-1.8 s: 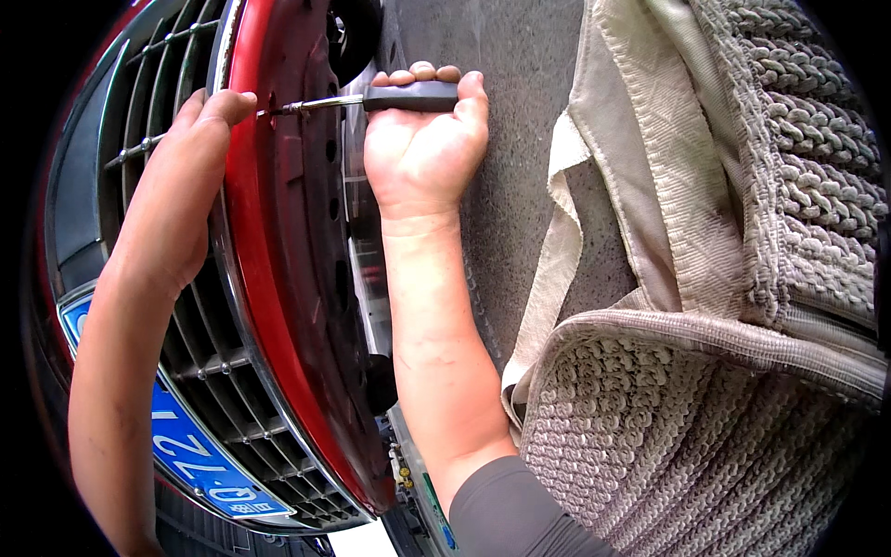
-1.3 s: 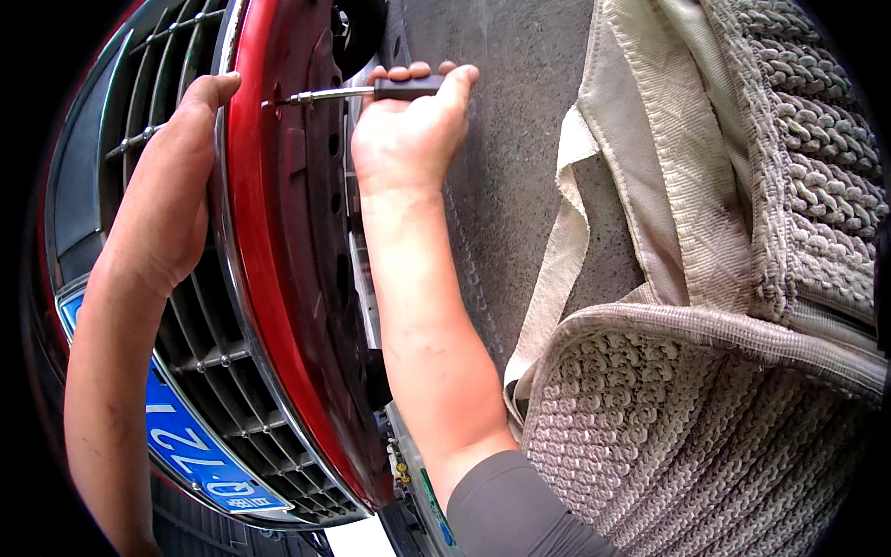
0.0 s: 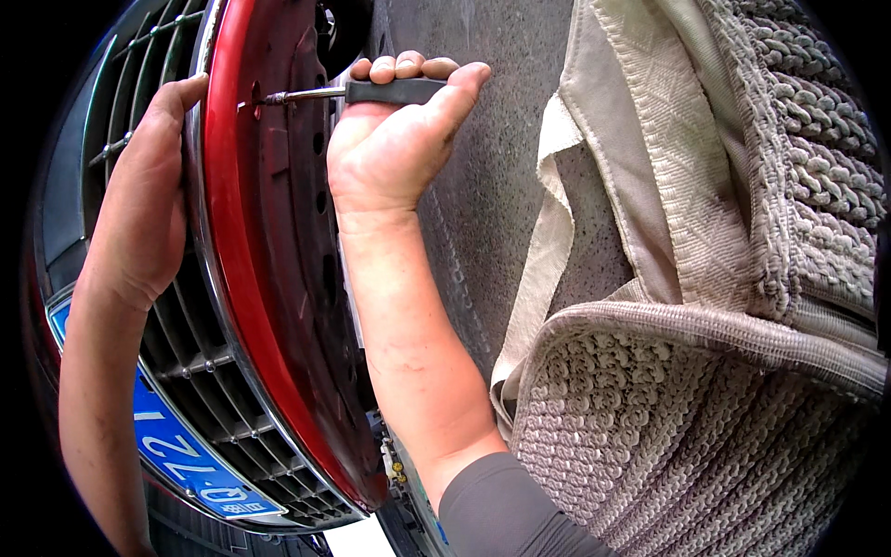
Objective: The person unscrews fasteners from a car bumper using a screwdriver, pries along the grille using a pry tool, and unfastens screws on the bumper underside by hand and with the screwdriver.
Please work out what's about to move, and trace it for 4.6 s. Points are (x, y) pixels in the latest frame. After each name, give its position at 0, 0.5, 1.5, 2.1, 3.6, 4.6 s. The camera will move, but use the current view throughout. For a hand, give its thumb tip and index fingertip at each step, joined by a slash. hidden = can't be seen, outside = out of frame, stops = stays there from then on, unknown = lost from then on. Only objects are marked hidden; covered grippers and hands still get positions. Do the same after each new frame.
black-handled screwdriver: (355, 92) (358, 107) (355, 97) (356, 99) (365, 99) (381, 89)
left hand: (196, 84)/(229, 82) (196, 86)/(228, 82) (207, 62)/(234, 67) (209, 61)/(238, 72) (141, 136)/(193, 149) (198, 79)/(252, 101)
right hand: (491, 77)/(435, 69) (481, 103)/(431, 93) (426, 87)/(429, 75) (398, 81)/(428, 78) (416, 92)/(446, 77) (387, 74)/(369, 67)

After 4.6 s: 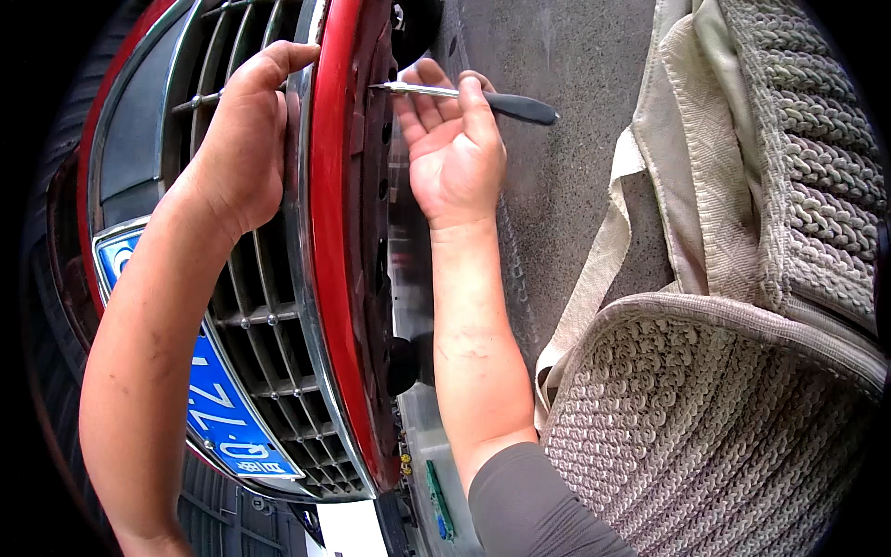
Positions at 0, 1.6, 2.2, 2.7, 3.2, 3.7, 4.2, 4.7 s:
black-handled screwdriver: (471, 96) (409, 361) (407, 443) (409, 443) (399, 449) (404, 450) (427, 457) (410, 463)
left hand: (308, 55)/(356, 85) (359, 527)/(355, 501) (371, 484)/(356, 474) (353, 485)/(338, 477) (347, 493)/(330, 476) (356, 484)/(343, 482) (346, 487)/(337, 472) (376, 505)/(350, 482)
right hand: (477, 83)/(461, 74) (383, 366)/(371, 351) (392, 448)/(384, 441) (389, 449)/(382, 442) (378, 464)/(374, 447) (378, 464)/(375, 450) (406, 445)/(394, 448) (403, 445)/(401, 435)

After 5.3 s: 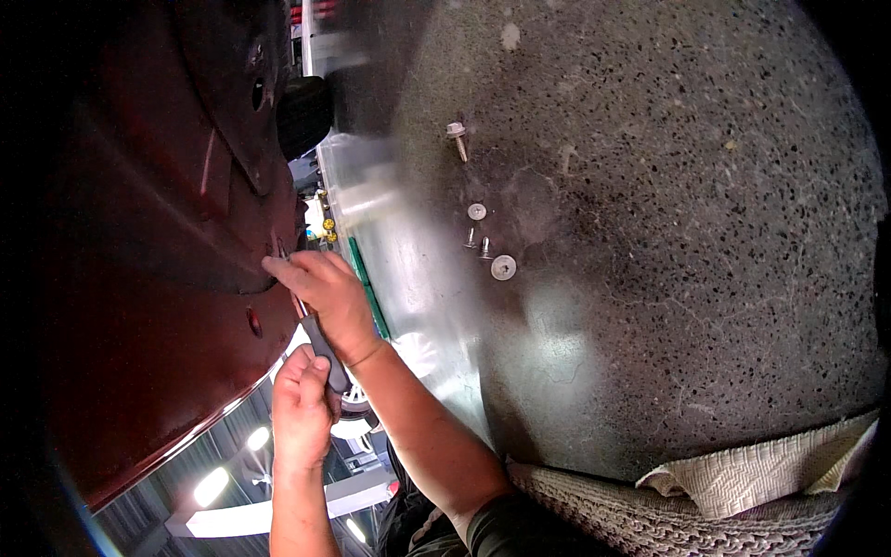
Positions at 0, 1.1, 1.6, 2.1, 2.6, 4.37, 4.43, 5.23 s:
black-handled screwdriver: (308, 322) (346, 363) (346, 364) (331, 355) (329, 351) (318, 346) stops
left hand: (320, 356)/(326, 374) (371, 367)/(364, 379) (368, 364)/(359, 377) (355, 358)/(360, 356) (337, 352)/(347, 330) (314, 331)/(342, 303) (313, 331)/(341, 304) (315, 322)/(340, 302)
right hand: (303, 290)/(276, 255) (286, 337)/(289, 327) (277, 328)/(276, 330) (276, 320)/(272, 325) (268, 318)/(270, 319) (277, 325)/(279, 300) (276, 326)/(278, 301) (276, 332)/(273, 304)

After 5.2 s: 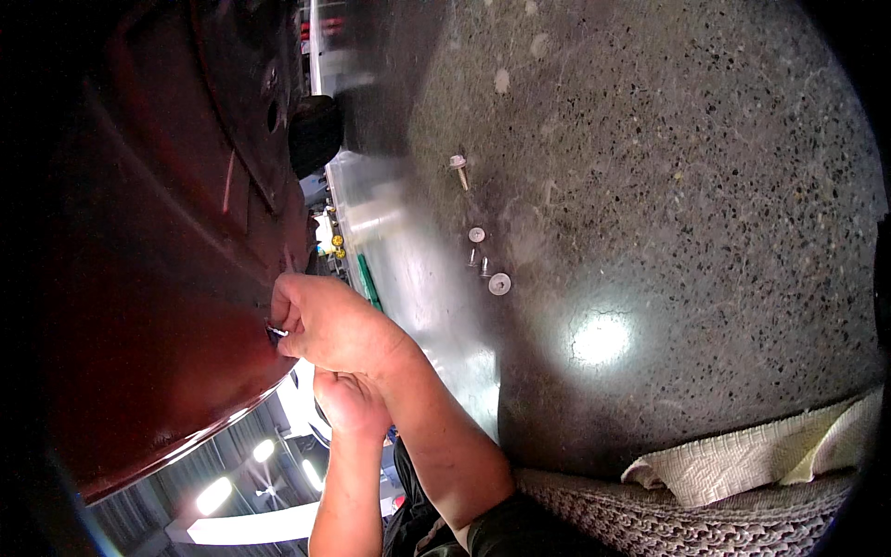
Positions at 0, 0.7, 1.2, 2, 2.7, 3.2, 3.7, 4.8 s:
black-handled screwdriver: (327, 362) (332, 365) (333, 361) (339, 373) (347, 375) (338, 379) (362, 346) (338, 350)
left hand: (323, 340)/(348, 321) (318, 350)/(342, 343) (320, 328)/(343, 323) (311, 340)/(338, 346) (310, 338)/(329, 328) (306, 336)/(325, 320) (323, 321)/(337, 320) (250, 372)/(234, 342)
right hand: (286, 350)/(283, 322) (287, 344)/(284, 317) (288, 341)/(285, 314) (288, 354)/(286, 329) (290, 351)/(287, 325) (283, 348)/(288, 327) (411, 338)/(392, 348) (380, 344)/(372, 360)

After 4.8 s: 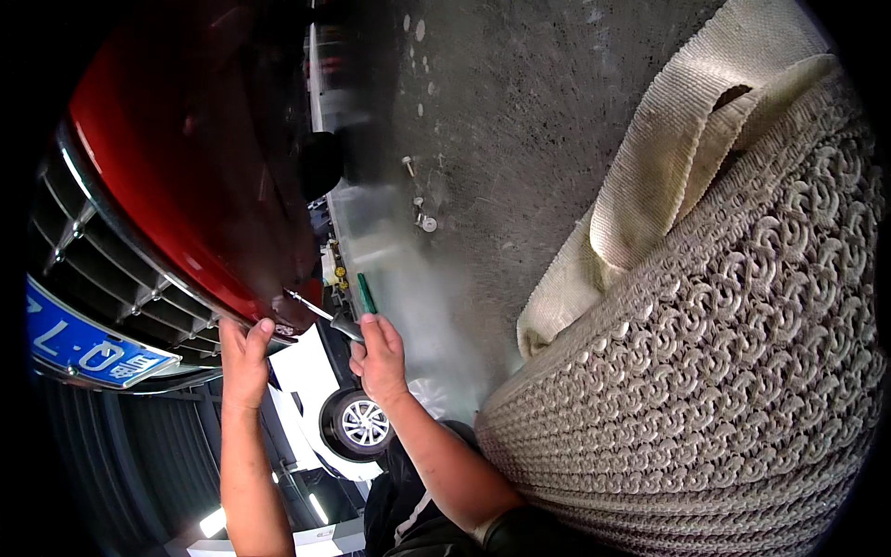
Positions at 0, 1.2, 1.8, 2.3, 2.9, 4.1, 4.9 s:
black-handled screwdriver: (334, 320) (335, 325) (345, 313) (345, 314) (343, 314) (343, 309) (361, 301)
left hand: (263, 318)/(253, 302) (247, 326)/(240, 286) (274, 335)/(251, 300) (295, 368)/(268, 342) (303, 328)/(291, 320) (300, 335)/(280, 320) (324, 517)/(318, 510)
right hand: (368, 316)/(362, 330) (355, 319)/(341, 330) (349, 320)/(349, 308) (350, 319)/(349, 309) (347, 317)/(347, 309) (346, 318)/(352, 304) (364, 316)/(364, 308)

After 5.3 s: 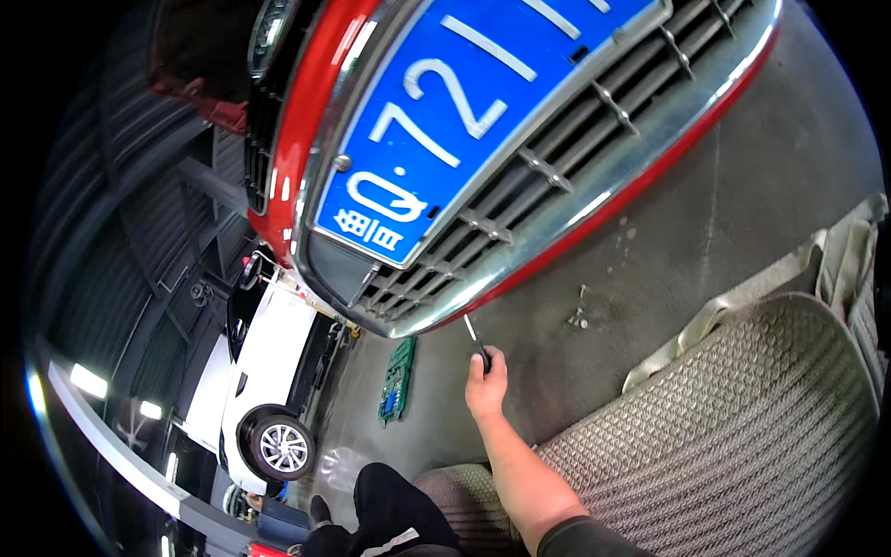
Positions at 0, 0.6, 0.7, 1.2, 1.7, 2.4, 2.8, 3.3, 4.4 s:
black-handled screwdriver: (477, 347) (492, 349) (491, 353) (505, 346) (496, 346) (492, 341) stops
blue-handled pry tool: (390, 400) (390, 400) (390, 400) (390, 400) (395, 399) (364, 408) (377, 411) (376, 397) (401, 329)
left hand: outside/(261, 551) (284, 457)/(286, 464) (300, 461)/(301, 464) (383, 432)/(383, 426) (396, 411)/(394, 412) (354, 417)/(358, 420) (348, 432)/(362, 428) (359, 424)/(390, 414) (389, 358)/(396, 327)
right hand: (476, 352)/(485, 348) (488, 356)/(494, 352) (486, 359)/(493, 353) (495, 358)/(503, 352) (487, 356)/(499, 349) (482, 354)/(494, 348) stops

